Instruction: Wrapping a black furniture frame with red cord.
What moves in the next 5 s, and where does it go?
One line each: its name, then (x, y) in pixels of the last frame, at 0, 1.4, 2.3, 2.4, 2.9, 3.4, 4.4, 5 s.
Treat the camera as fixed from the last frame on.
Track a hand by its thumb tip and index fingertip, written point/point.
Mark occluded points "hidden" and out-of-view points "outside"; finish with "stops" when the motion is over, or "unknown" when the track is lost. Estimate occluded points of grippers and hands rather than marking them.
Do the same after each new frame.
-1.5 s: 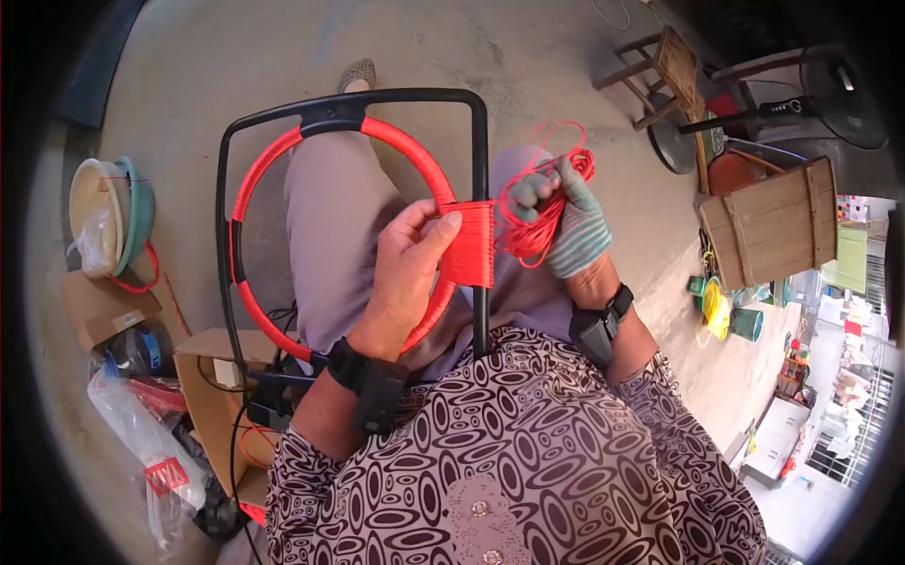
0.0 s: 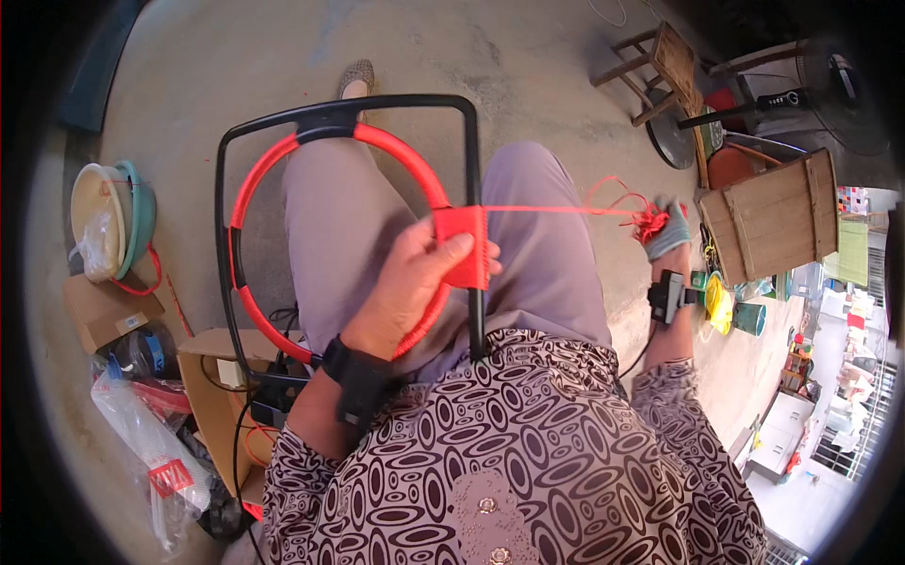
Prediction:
bundle of red cord: (651, 222) (411, 194) (555, 208) (564, 204) (578, 196) (707, 244) (465, 187) (604, 190)
left hand: (467, 237)/(481, 229) (433, 210)/(441, 195) (437, 208)/(441, 199) (444, 214)/(445, 204) (450, 220)/(453, 211) (479, 229)/(492, 224) (417, 221)/(411, 200) (445, 225)/(441, 215)
right hand: (672, 192)/(659, 204) (483, 223)/(474, 215) (543, 178)/(540, 203) (564, 164)/(556, 193) (577, 149)/(562, 183) (731, 230)/(721, 237) (470, 193)/(471, 167) (589, 154)/(586, 161)

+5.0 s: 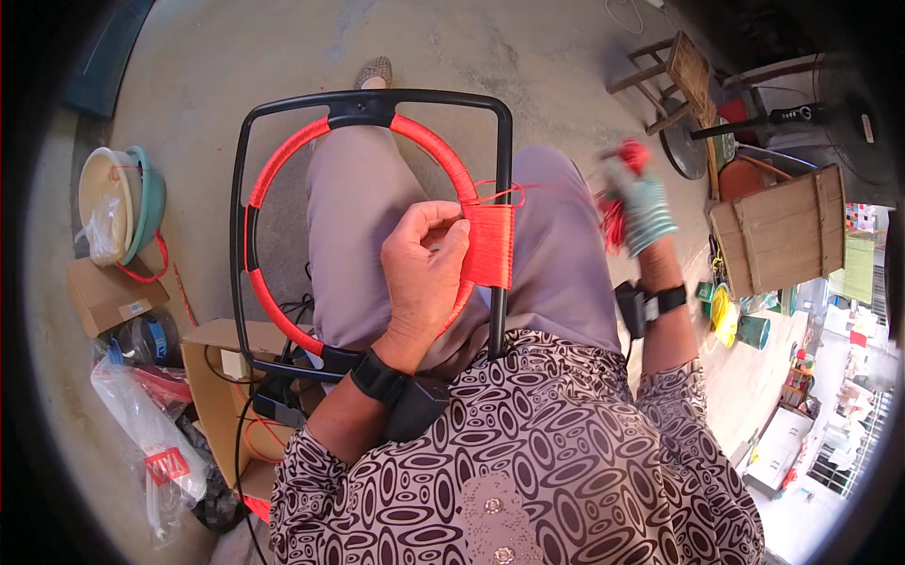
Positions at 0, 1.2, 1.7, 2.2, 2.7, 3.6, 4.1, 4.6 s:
bundle of red cord: (621, 198) (531, 238) (530, 238) (529, 234) (528, 235) (547, 237) (562, 217) (564, 208)
left hand: (464, 225)/(460, 214) (462, 211)/(466, 201) (464, 224)/(466, 218) (464, 223)/(466, 214) (464, 224)/(465, 213) (462, 214)/(466, 199) (457, 205)/(467, 206) (465, 196)/(502, 204)
right hand: (608, 161)/(604, 168) (504, 207)/(495, 217) (504, 211)/(497, 223) (501, 209)/(493, 218) (500, 208)/(490, 217) (513, 223)/(513, 229) (588, 165)/(576, 183) (577, 168)/(568, 192)

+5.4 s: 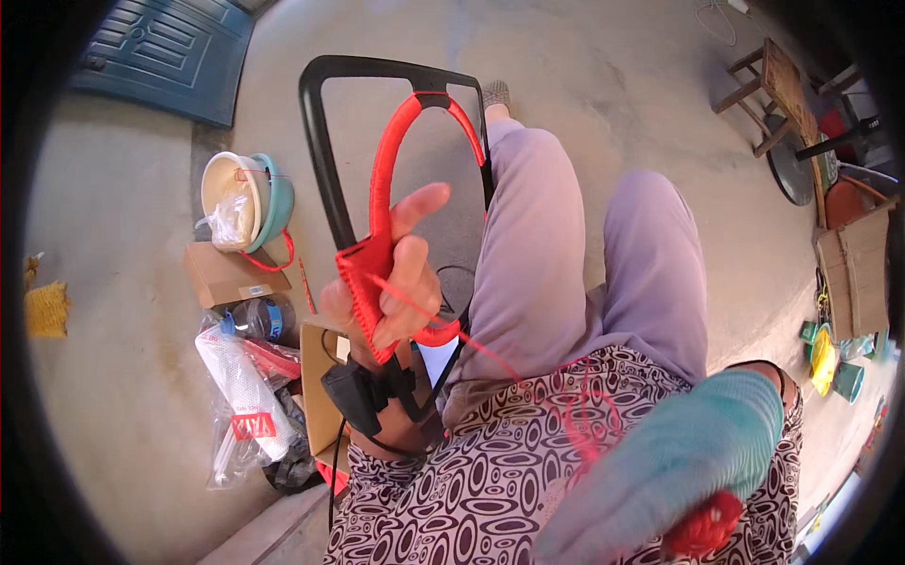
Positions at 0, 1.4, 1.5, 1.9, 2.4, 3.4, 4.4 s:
black frame with red-wrapped ring: (406, 233) (496, 239) (496, 242) (496, 250) (508, 242) (492, 239) (488, 239)
bundle of red cord: (693, 520) (791, 265) (770, 207) (615, 224) (618, 189) (656, 232) (688, 256)
left hand: (328, 277)/(442, 181) (605, 226)/(613, 236) (592, 222)/(599, 219) (591, 228)/(580, 201) (616, 237)/(619, 220) (599, 234)/(599, 225) (594, 220)/(593, 223)
right hand: (659, 562)/(583, 551) (814, 245)/(807, 236) (754, 205)/(765, 170) (615, 215)/(609, 203) (634, 237)/(640, 230) (632, 233)/(628, 246) (689, 249)/(671, 253)

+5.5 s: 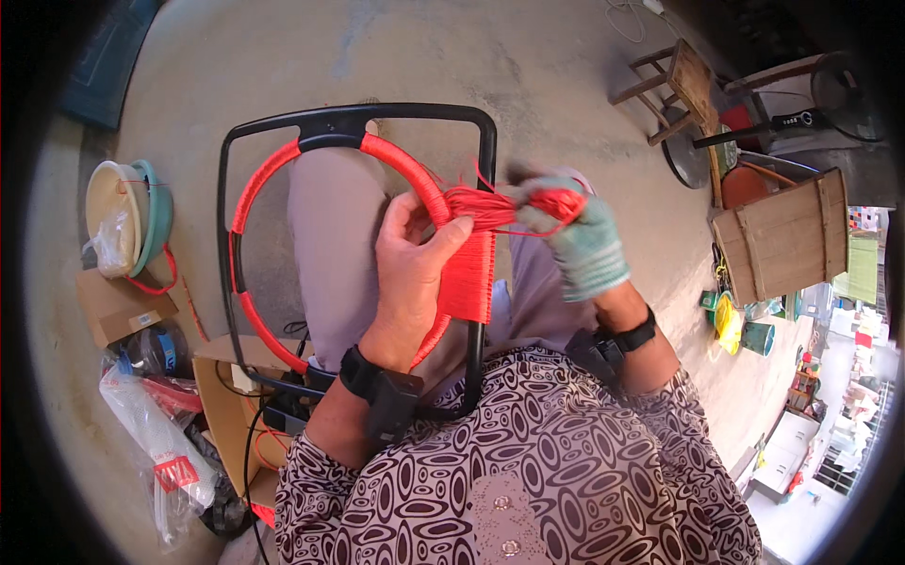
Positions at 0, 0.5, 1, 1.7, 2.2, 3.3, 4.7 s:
bundle of red cord: (509, 208) (664, 253) (562, 265) (655, 216) hidden (565, 233) (467, 179)
left hand: (465, 222)/(448, 198) (478, 225)/(480, 227) (470, 219)/(472, 208) (477, 223)/(476, 222) (483, 225)/(440, 181) (472, 221)/(472, 214) (481, 223)/(457, 193)
right hand: (520, 215)/(519, 190) (683, 210)/(674, 212) (537, 250)/(537, 266) (671, 174)/(642, 181) (488, 193)/(469, 173) (542, 218)/(536, 217) (499, 178)/(473, 183)

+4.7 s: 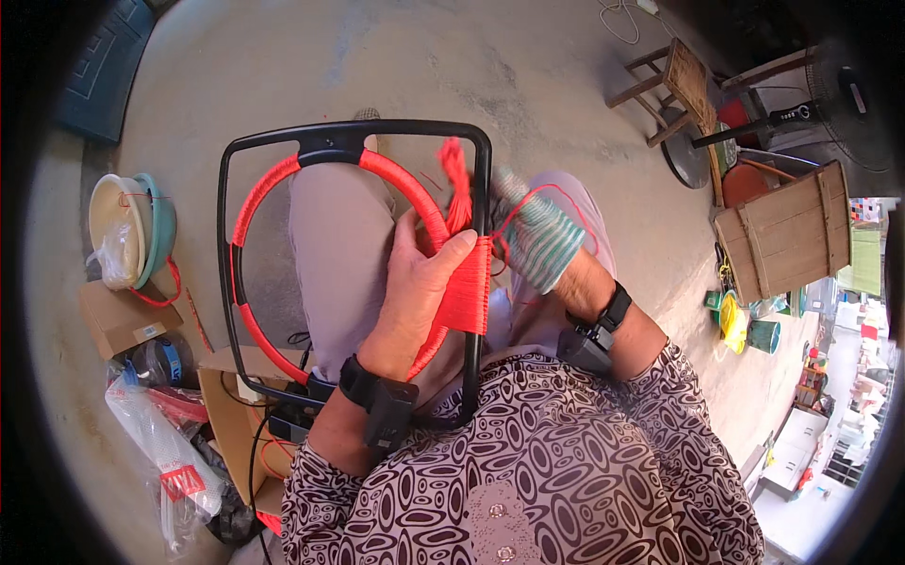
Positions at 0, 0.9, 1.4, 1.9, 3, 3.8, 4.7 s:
bundle of red cord: (457, 191) (655, 246) (545, 231) (590, 213) (688, 291) (567, 253) (460, 206)
left hand: (471, 234)/(448, 205) (468, 227)/(464, 226) (466, 231)/(471, 226) (471, 234)/(470, 231) (466, 233)/(467, 228) (475, 239)/(476, 228) (459, 235)/(440, 214)
right hand: (487, 188)/(463, 194) (641, 230)/(645, 225) (577, 195)/(559, 213) (578, 190)/(587, 183) (735, 217)/(690, 211) (532, 246)/(539, 261) (491, 191)/(463, 187)

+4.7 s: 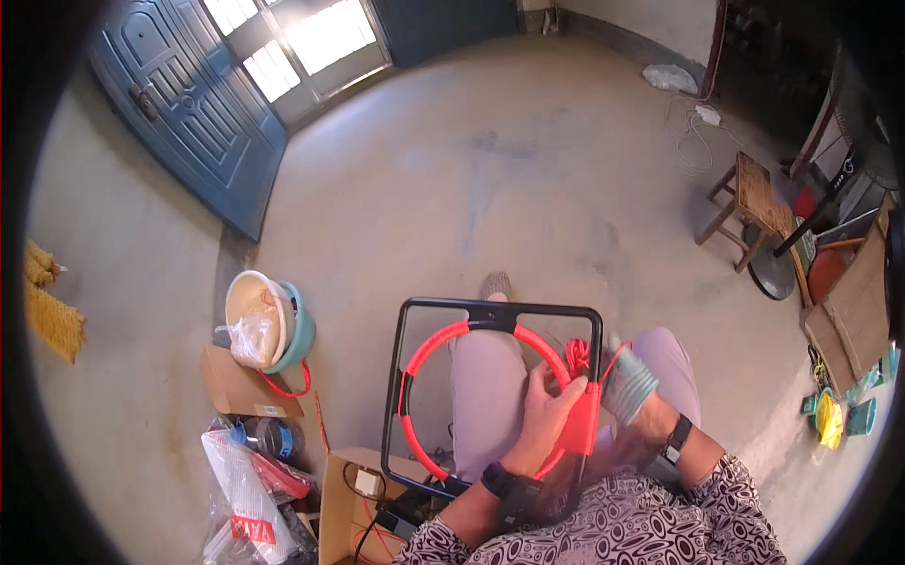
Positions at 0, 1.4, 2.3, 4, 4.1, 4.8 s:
bundle of red cord: (577, 357) (621, 394) (636, 294) (607, 365) (607, 367) (630, 372)
left hand: (576, 379)/(562, 363) (579, 376)/(576, 365) (577, 373)/(571, 363) (590, 385)/(583, 370) (590, 386)/(583, 374) (611, 392)/(604, 383)
right hand: (599, 345)/(579, 343) (607, 387)/(605, 395) (639, 324)/(642, 297) (624, 364)/(612, 346) (624, 367)/(612, 349) (618, 392)/(622, 358)

